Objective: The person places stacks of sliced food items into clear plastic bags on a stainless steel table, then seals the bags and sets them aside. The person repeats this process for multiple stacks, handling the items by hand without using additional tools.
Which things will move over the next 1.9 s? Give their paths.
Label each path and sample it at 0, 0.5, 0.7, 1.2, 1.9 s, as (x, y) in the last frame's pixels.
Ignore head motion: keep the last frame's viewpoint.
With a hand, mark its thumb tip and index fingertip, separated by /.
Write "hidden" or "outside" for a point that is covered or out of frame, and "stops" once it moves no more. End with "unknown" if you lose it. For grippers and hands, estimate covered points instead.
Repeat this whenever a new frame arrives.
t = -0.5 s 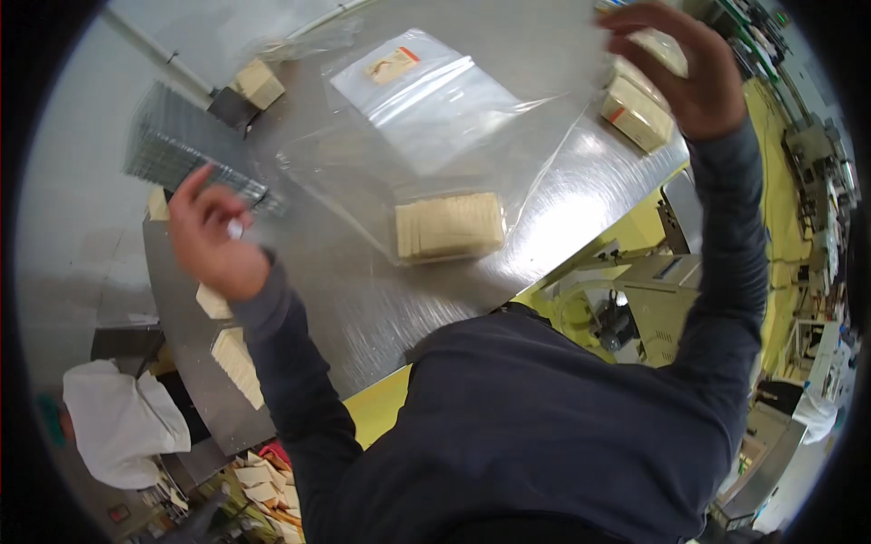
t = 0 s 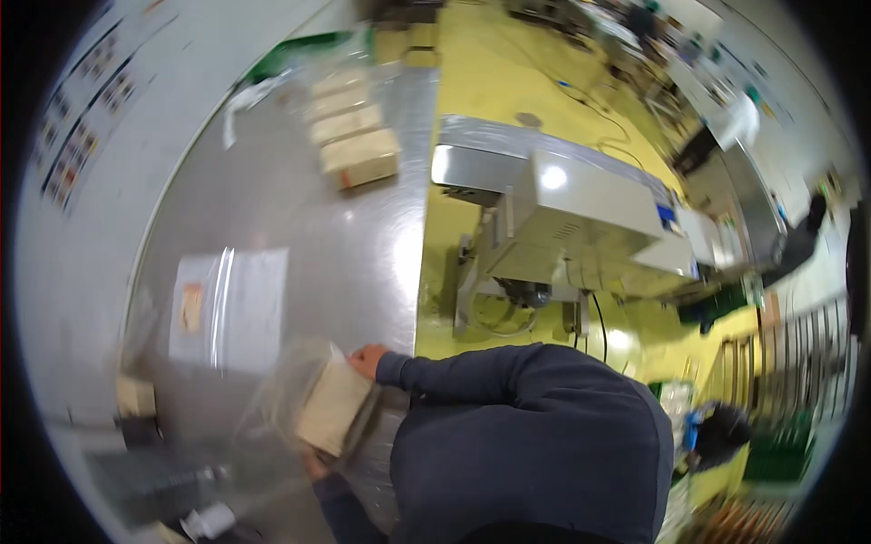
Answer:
clear plastic bag of beige slices: (333, 404) (378, 427) (383, 429) (336, 327) (282, 176)
left hand: (302, 433)/(312, 421) (328, 447)/(334, 438) (333, 453)/(339, 443) (281, 409)/(277, 394) (445, 427)/(446, 427)
right hand: (345, 361)/(355, 365) (381, 370)/(383, 373) (389, 372)/(393, 378) (383, 309)/(380, 318) (484, 436)/(482, 429)

